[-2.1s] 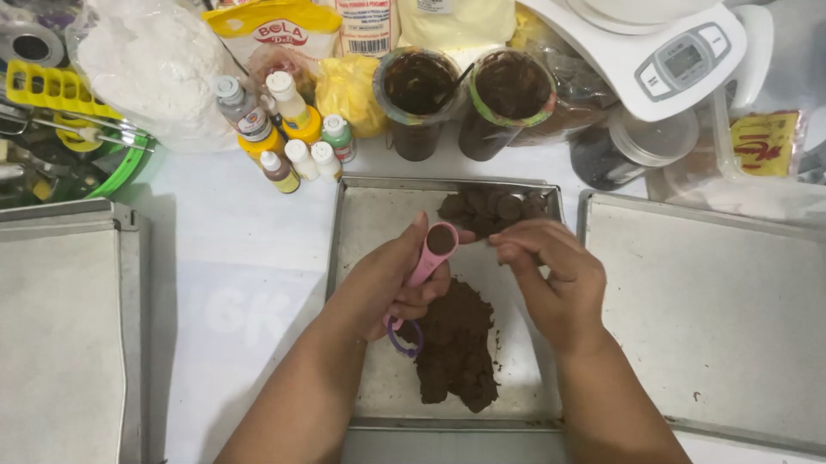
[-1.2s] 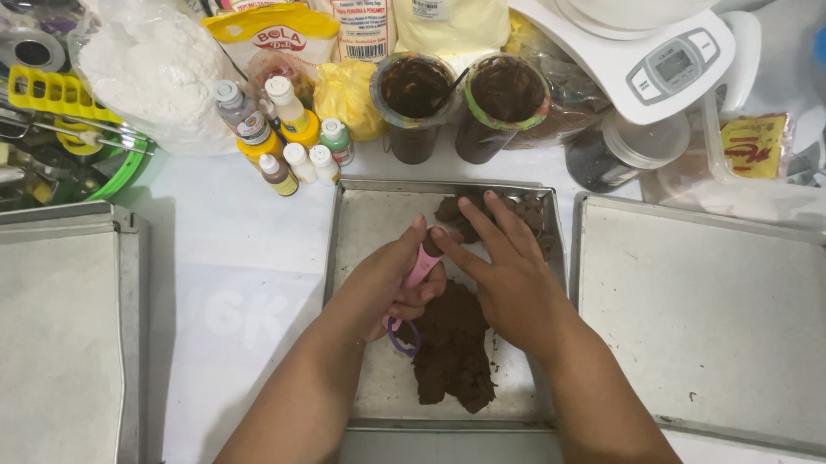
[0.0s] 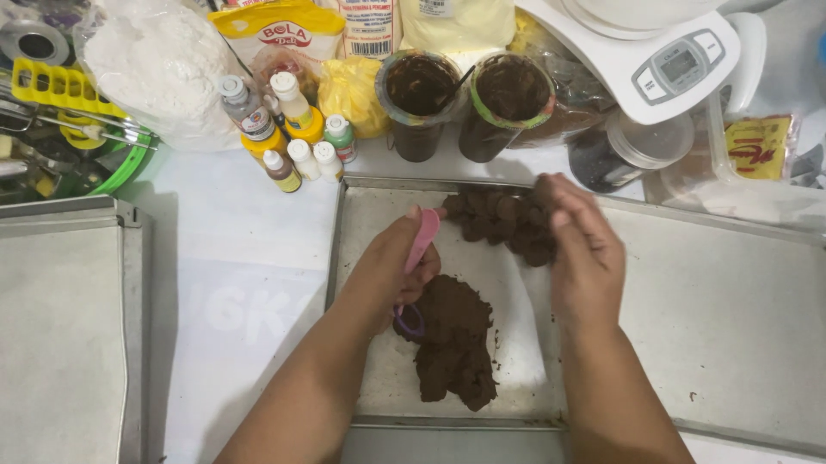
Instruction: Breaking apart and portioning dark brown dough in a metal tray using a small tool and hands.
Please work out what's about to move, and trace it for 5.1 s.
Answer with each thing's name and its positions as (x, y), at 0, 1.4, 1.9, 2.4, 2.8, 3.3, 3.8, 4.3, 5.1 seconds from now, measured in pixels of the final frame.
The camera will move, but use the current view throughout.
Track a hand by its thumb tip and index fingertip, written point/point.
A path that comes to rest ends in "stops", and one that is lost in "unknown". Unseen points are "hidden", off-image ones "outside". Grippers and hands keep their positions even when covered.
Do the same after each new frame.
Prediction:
pink measuring spoon with purple ring: (419, 245) (413, 251) (419, 256) (430, 261) (435, 274) (437, 283) (432, 276) stops
small brown dough disc: hidden hidden hidden (482, 251) (462, 255) (456, 257) (448, 252) (440, 245) (447, 248)
left hand: (415, 193)/(438, 255) (407, 189)/(429, 264) (414, 193)/(435, 264) (430, 208)/(446, 270) (446, 226)/(458, 275) (451, 234)/(461, 284) (437, 210)/(462, 266) (425, 212)/(459, 258) (430, 210)/(460, 266)
right hand: (557, 212)/(550, 191) (461, 319)/(454, 287) (472, 295)/(462, 282) (483, 249)/(478, 238) (465, 262)/(457, 237) (464, 257)/(457, 255) (459, 281)/(444, 253) (458, 272)/(447, 234) (502, 252)/(481, 247)

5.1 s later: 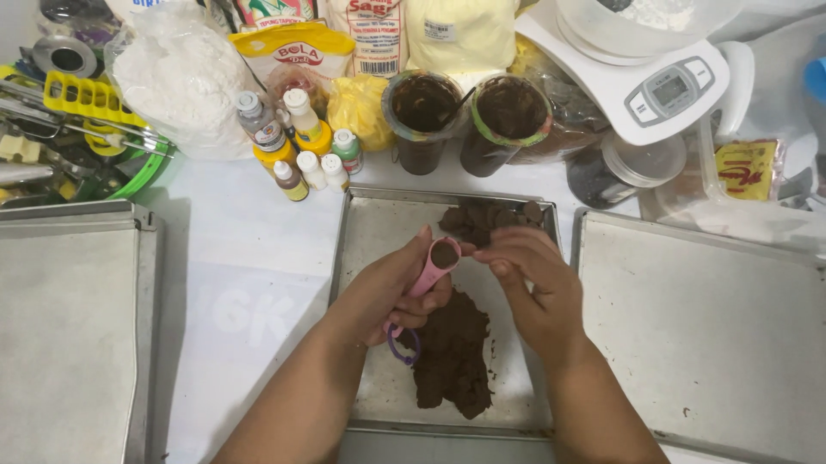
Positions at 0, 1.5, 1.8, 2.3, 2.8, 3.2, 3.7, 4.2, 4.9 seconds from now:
left hand: (428, 218)/(456, 272) (429, 217)/(462, 273) (420, 217)/(453, 272) (431, 218)/(456, 268) (436, 220)/(460, 265) (435, 215)/(460, 268) (441, 250)/(464, 254) (439, 251)/(465, 244) (437, 242)/(465, 237)
right hand: (497, 260)/(477, 254) (511, 260)/(470, 227) (497, 269)/(459, 234) (491, 268)/(444, 248) (491, 268)/(444, 247) (486, 268)/(437, 253) (506, 253)/(485, 243) (494, 263)/(451, 233) (496, 264)/(449, 240)

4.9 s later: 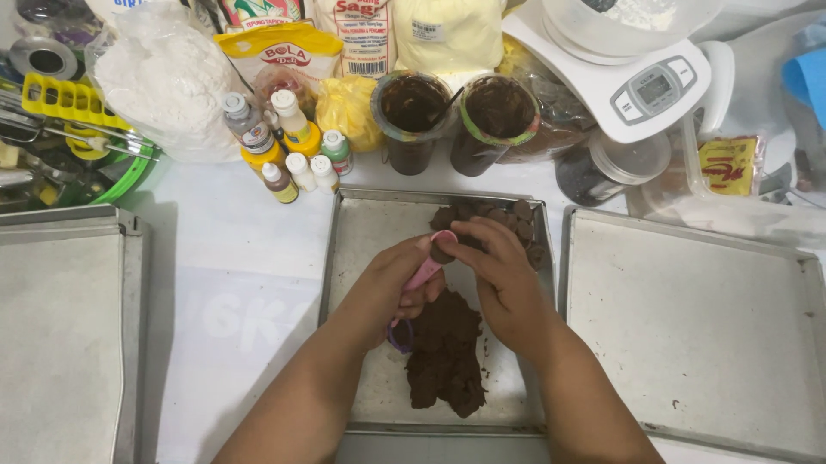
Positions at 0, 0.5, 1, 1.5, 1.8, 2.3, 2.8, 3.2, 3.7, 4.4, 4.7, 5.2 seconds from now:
pink measuring spoon with purple ring: (425, 271) (429, 251) (402, 240) (396, 234) (395, 232) (390, 228) (394, 230) (400, 235) (403, 237) (420, 259) (426, 271) (426, 277)
small brown dough disc: (441, 251) (457, 232) (539, 200) (452, 261) (427, 238) hidden hidden hidden hidden (397, 237) stops
small brown dough disc: hidden hidden hidden hidden hidden hidden hidden hidden hidden (458, 246) (450, 249) (442, 257)
left hand: (427, 242)/(455, 236) (419, 229)/(441, 223) (394, 211)/(410, 239) (386, 209)/(400, 233) (384, 209)/(402, 232) (381, 204)/(399, 226) (384, 205)/(410, 223) (392, 210)/(406, 235) (396, 210)/(408, 238) (424, 224)/(441, 252) (437, 236)/(452, 263) (438, 235)/(454, 270)
right hand: (486, 263)/(440, 240) (483, 262)/(464, 243) (548, 209)/(546, 196) (457, 255)/(457, 252) (450, 259)/(442, 235) (469, 281)/(438, 270) (443, 300)/(440, 280) (440, 296)/(440, 287) (453, 277)/(454, 268) (473, 249)/(460, 232) (454, 265)/(452, 233) (458, 256)/(441, 254)

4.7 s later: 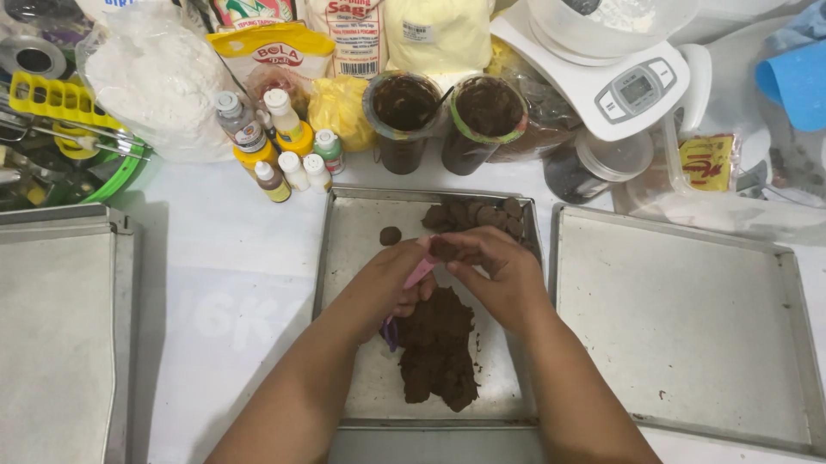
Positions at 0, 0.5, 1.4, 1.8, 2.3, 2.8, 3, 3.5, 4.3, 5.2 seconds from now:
pink measuring spoon with purple ring: (419, 271) (419, 276) (417, 273) (415, 270) (416, 269) (397, 248) (401, 249) (406, 258) (415, 271) (412, 271)
small brown dough disc: (443, 249) (436, 256) (436, 248) (430, 245) (430, 246) (406, 223) (412, 227) (419, 235) (430, 248) (428, 249)
left hand: (430, 235)/(446, 263) (431, 234)/(447, 269) (420, 224)/(435, 261) (413, 218)/(436, 255) (410, 215)/(436, 252) (384, 199)/(412, 237) (393, 205)/(413, 239) (401, 214)/(419, 246) (421, 228)/(436, 264) (408, 233)/(425, 266)
right hand: (447, 264)/(445, 233) (451, 256)/(434, 253) (478, 260)/(429, 250) (474, 263)/(431, 240) (475, 255)/(428, 253) (466, 286)/(434, 289) (468, 295)/(441, 293) (481, 292)/(464, 299) (467, 269)/(437, 248) (482, 258)/(432, 237)

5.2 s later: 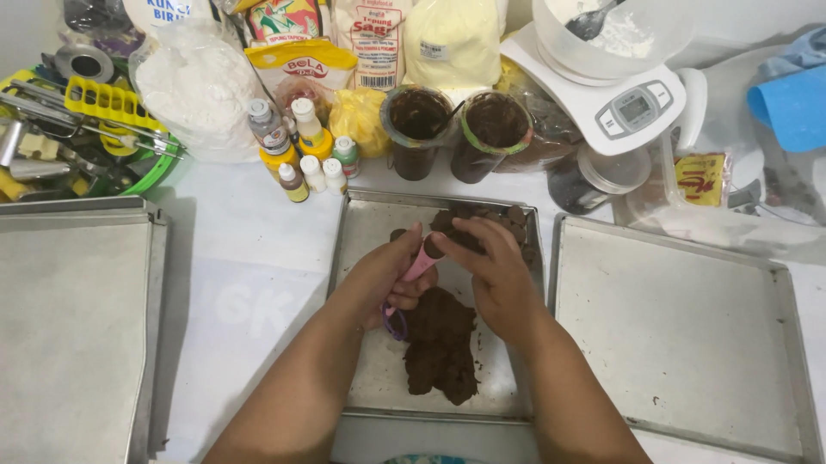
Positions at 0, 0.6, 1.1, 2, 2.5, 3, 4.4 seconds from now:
pink measuring spoon with purple ring: (418, 266) (420, 266) (430, 276) (421, 266) (422, 264) (420, 265) (391, 229)
small brown dough disc: (434, 246) (434, 245) (446, 259) (436, 247) (438, 244) (434, 242) (440, 216)
left hand: (416, 230)/(430, 261) (417, 239)/(427, 264) (436, 235)/(453, 270) (416, 218)/(450, 254) (418, 215)/(448, 253) (414, 222)/(443, 255) (375, 200)/(402, 234)
right hand: (482, 256)/(437, 235) (479, 266)/(435, 235) (482, 263)/(441, 234) (484, 256)/(438, 241) (491, 255)/(449, 231) (479, 262)/(437, 237) (454, 269)/(448, 222)

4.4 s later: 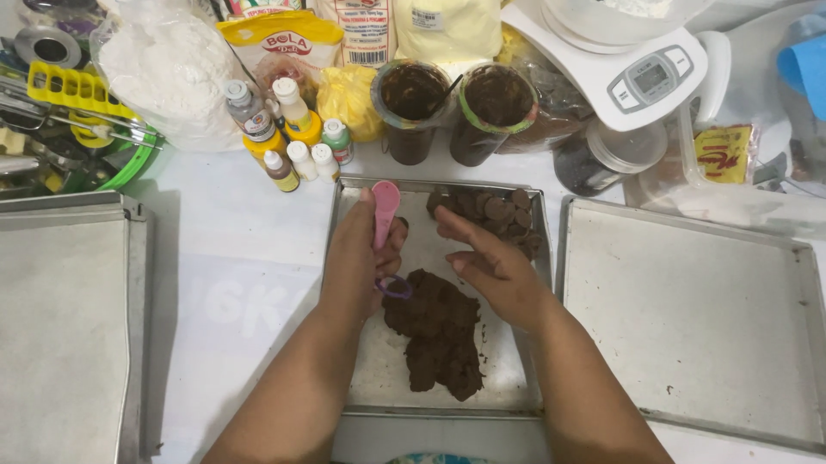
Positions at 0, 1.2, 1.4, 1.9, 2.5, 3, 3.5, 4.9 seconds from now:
pink measuring spoon with purple ring: (383, 220) (400, 228) (406, 238) (428, 268) (422, 263) (424, 264) (428, 270) (435, 284)
small brown dough disc: hidden hidden (462, 247) (447, 249) (439, 240) (440, 238) (446, 250) (455, 256)
left hand: (364, 189)/(396, 225) (388, 193)/(410, 226) (400, 197)/(417, 236) (438, 223)/(449, 268) (430, 224)/(442, 249) (432, 234)/(453, 241) (433, 229)/(456, 264) (448, 250)/(471, 262)
right hand: (454, 260)/(446, 210) (442, 284)/(431, 275) (456, 251)/(453, 230) (462, 243)/(452, 233) (473, 246)/(438, 241) (481, 251)/(448, 220) (474, 248)/(458, 222) (461, 258)/(456, 247)

